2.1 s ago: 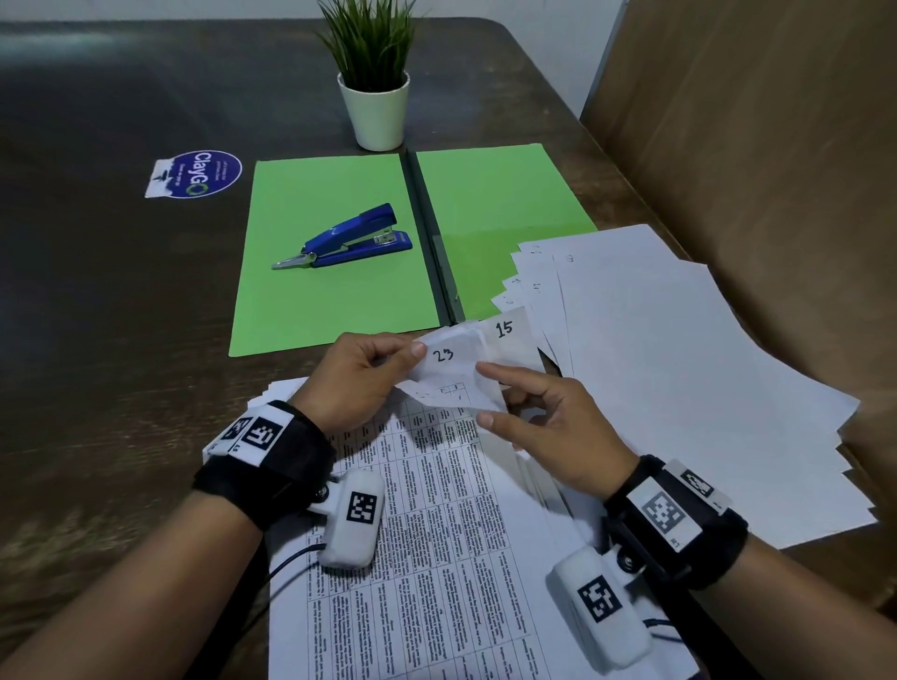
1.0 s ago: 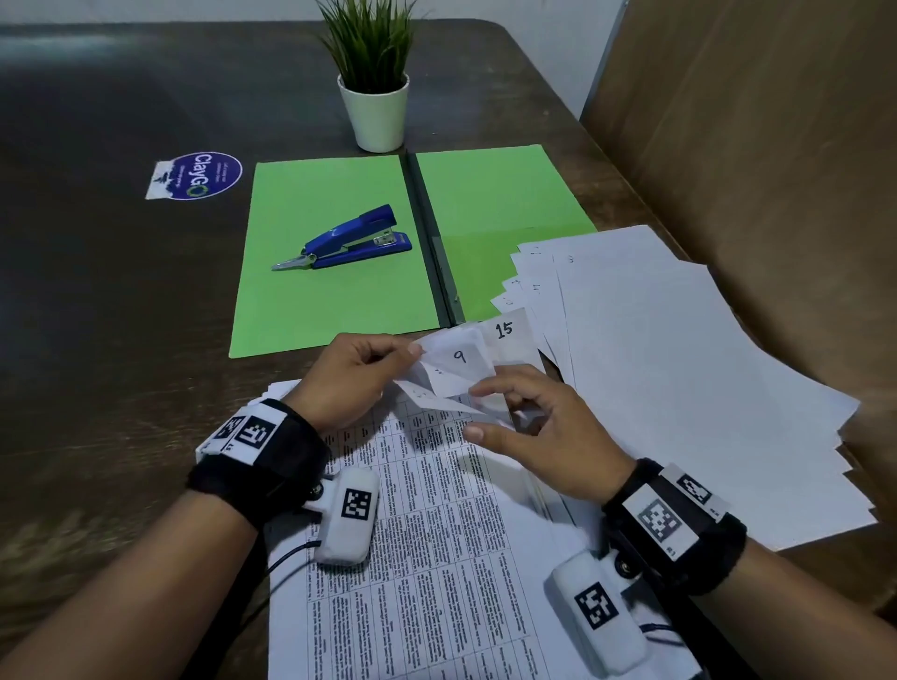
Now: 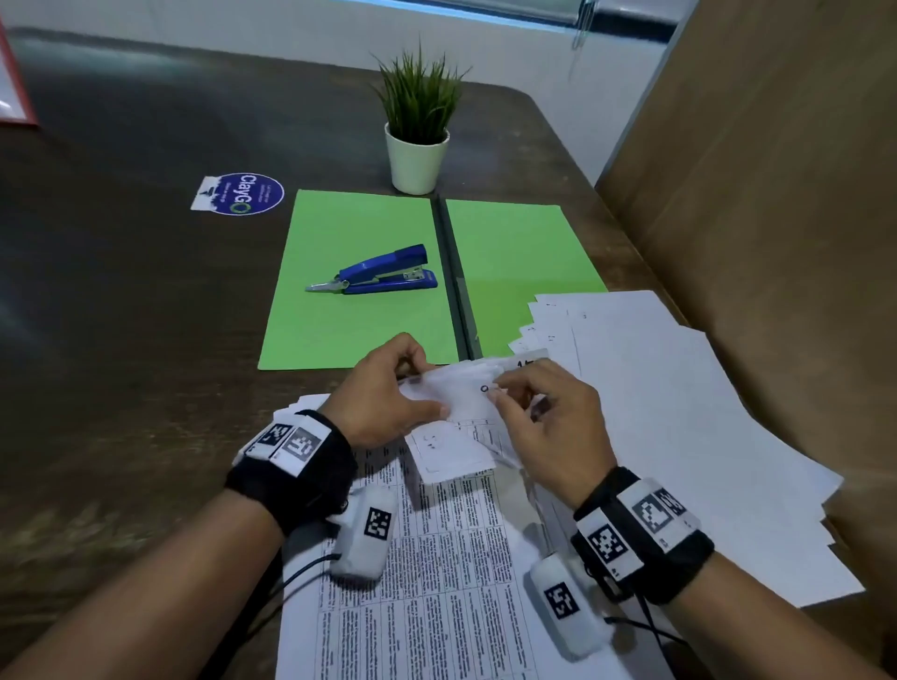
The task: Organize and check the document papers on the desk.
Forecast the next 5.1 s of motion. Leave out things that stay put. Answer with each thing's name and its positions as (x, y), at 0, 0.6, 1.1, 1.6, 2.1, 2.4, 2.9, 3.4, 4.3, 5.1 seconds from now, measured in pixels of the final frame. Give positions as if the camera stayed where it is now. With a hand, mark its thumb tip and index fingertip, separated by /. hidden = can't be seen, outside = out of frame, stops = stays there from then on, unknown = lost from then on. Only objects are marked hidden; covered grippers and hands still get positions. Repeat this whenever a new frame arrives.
white printed sheet: hidden hidden (551, 525) (726, 225) (674, 466) (700, 438) (709, 452) stops
left hand: (449, 411)/(422, 377) (450, 408)/(441, 404) (441, 407)/(433, 397) (437, 395)/(437, 390) (438, 401)/(442, 384) (438, 398)/(441, 382) (437, 393)/(441, 379) (435, 405)/(439, 382) (437, 369)/(422, 408) (425, 386)/(425, 401)
right hand: (495, 391)/(493, 396) (491, 421)/(522, 448) (551, 453)/(596, 479) (756, 116)/(743, 137) (551, 363)/(549, 354) (590, 357)/(583, 351) (526, 358)/(538, 353) (462, 496)/(455, 449) (486, 463)/(477, 430) (487, 449)/(494, 393)

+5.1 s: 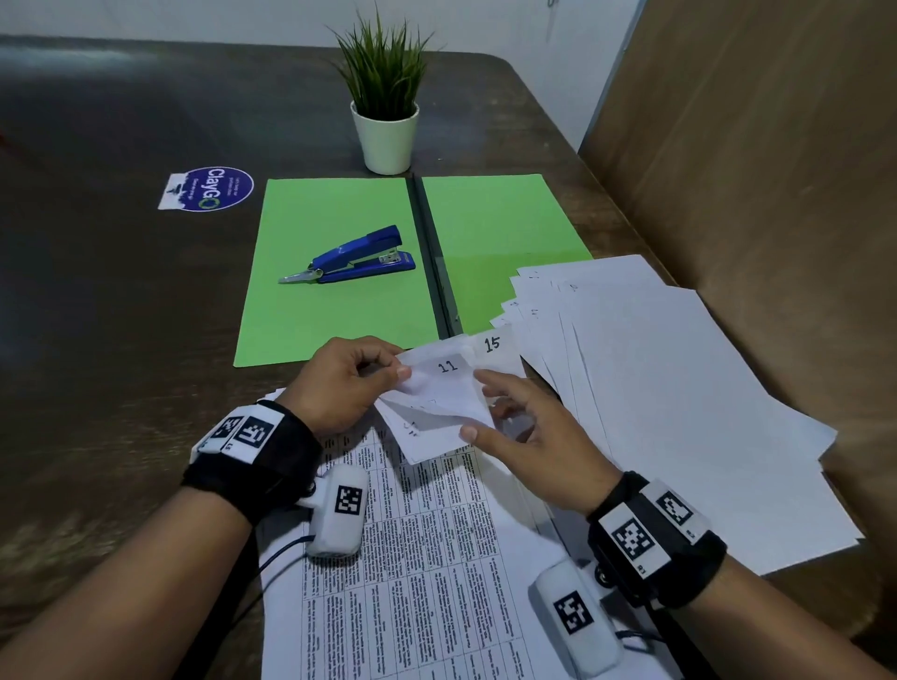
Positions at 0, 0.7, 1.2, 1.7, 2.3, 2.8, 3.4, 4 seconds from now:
left hand: (405, 371)/(405, 386) (416, 380)/(413, 378) (420, 371)/(417, 378) (400, 395)/(409, 392) (397, 404)/(402, 379) (389, 408)/(403, 399) (400, 399)/(404, 389) (401, 399)/(406, 362)
right hand: (467, 429)/(473, 373) (461, 429)/(458, 426) (460, 425)/(457, 408) (459, 427)/(461, 388) (442, 403)/(450, 416) (456, 396)/(465, 371) (468, 385)/(449, 367) (448, 411)/(430, 408)

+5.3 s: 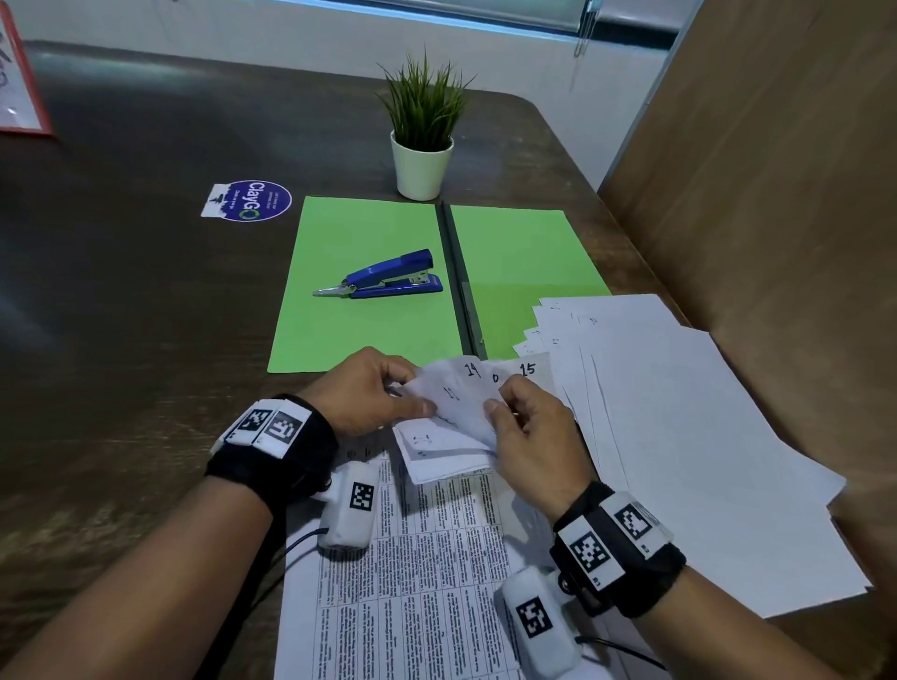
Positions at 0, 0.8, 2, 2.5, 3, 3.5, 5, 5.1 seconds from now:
left hand: (434, 408)/(432, 403) (423, 412)/(426, 404) (423, 366)/(439, 388) (419, 397)/(417, 380) (423, 402)/(433, 374) (426, 373)/(436, 388) (432, 406)/(439, 374) (431, 408)/(440, 371)
right hand: (491, 402)/(505, 424) (505, 412)/(469, 375) (488, 397)/(477, 380) (495, 393)/(469, 378) (474, 424)/(484, 430) (474, 416)/(483, 437) (492, 405)/(515, 390) (493, 404)/(515, 393)

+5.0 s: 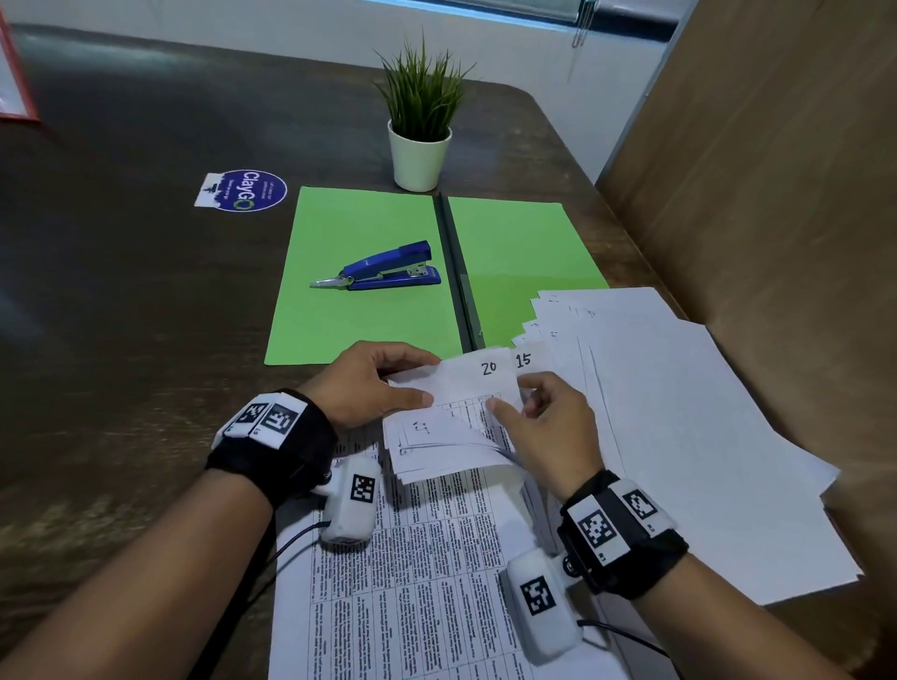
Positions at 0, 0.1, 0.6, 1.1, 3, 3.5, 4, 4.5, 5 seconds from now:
white printed sheet: hidden hidden hidden hidden (716, 294) (694, 423) stops
left hand: (431, 398)/(438, 365) (430, 400)/(439, 363) (433, 377)/(439, 381) (442, 364)/(444, 383) (424, 391)/(435, 399) (441, 422)/(432, 408) (449, 398)/(451, 398) (452, 371)/(451, 398) (438, 386)/(447, 388)
right hand: (492, 397)/(514, 382) (492, 396)/(514, 385) (493, 385)/(484, 405) (473, 400)/(489, 426) (686, 261)/(700, 278) (557, 375)/(548, 377) (524, 387)/(507, 384) (524, 383)/(530, 426) (501, 413)/(502, 410)

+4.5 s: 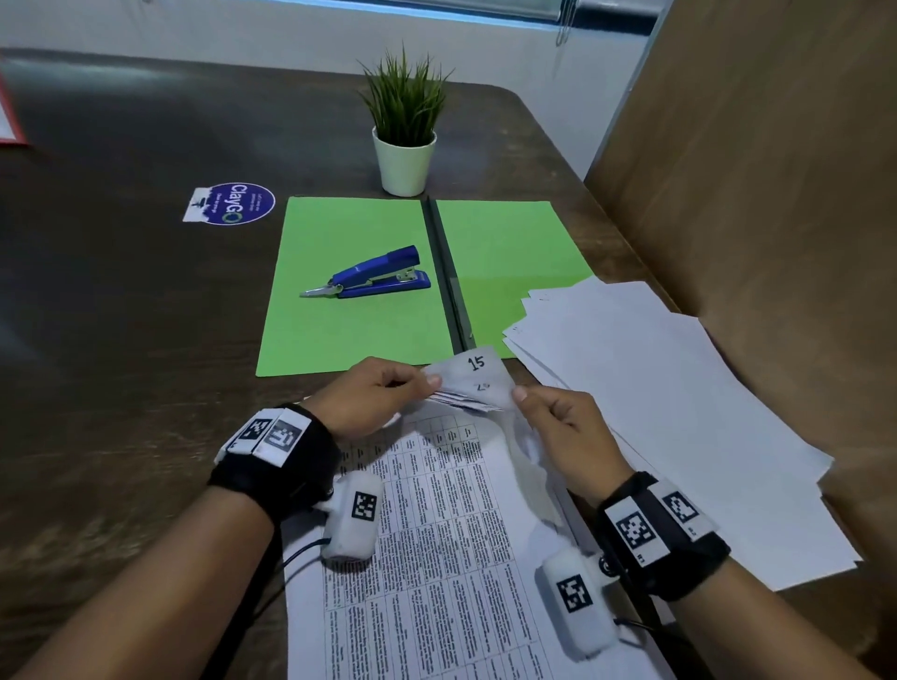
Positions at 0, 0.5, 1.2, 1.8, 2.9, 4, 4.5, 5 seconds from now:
left hand: (441, 375)/(443, 403) (430, 390)/(438, 392) (439, 379)/(446, 397) (424, 387)/(442, 394) (447, 380)/(449, 396) (442, 386)/(445, 401) (437, 392)/(439, 399) (426, 382)/(421, 407)
right hand: (513, 385)/(522, 427) (493, 415)/(493, 412) (478, 391)/(490, 371) (467, 404)/(472, 394) (475, 396)/(491, 393) (457, 421)/(462, 395) (462, 404)/(474, 404) (453, 411)/(468, 423)

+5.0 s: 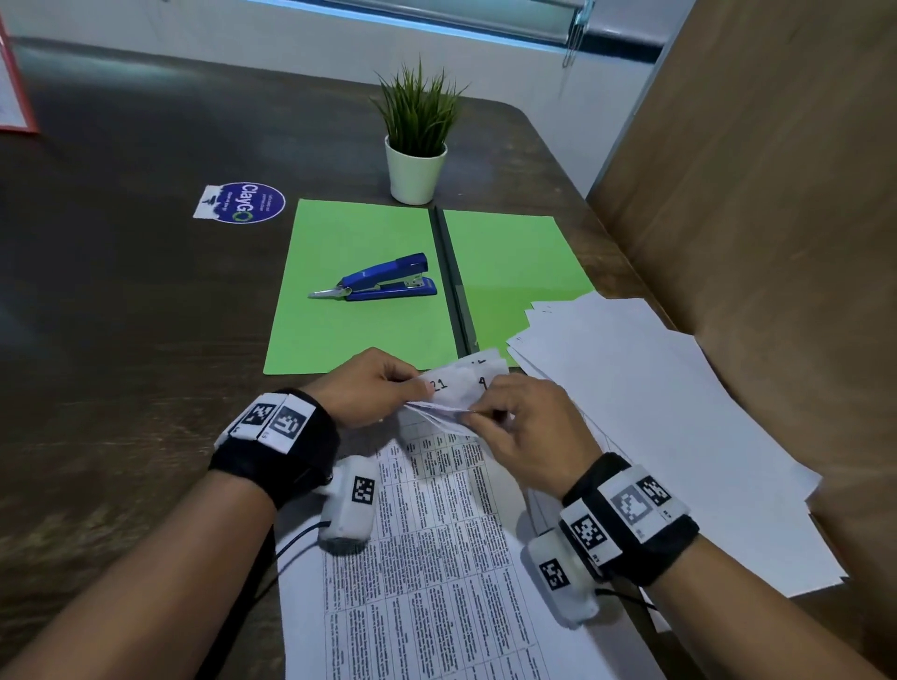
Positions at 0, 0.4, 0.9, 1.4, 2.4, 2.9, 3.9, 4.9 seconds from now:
stack of printed numbered pages: (440, 537) (432, 537) (426, 537) (422, 537) (428, 543) stops
white printed sheet: hidden hidden (449, 540) (449, 551) (664, 407) (752, 341) (664, 435) (664, 435)
left hand: (433, 386)/(427, 410) (437, 385)/(437, 402) (421, 379)/(418, 399) (415, 382)/(419, 397) (427, 381)/(423, 397) (430, 376)/(420, 402) (407, 406)/(427, 386) (406, 392)/(392, 407)
right hand: (460, 415)/(474, 428) (449, 416)/(466, 437) (485, 385)/(500, 414) (519, 435)/(522, 401) (714, 310)/(717, 312) (659, 305)/(659, 316) (482, 396)/(494, 387) (488, 378)/(508, 412)

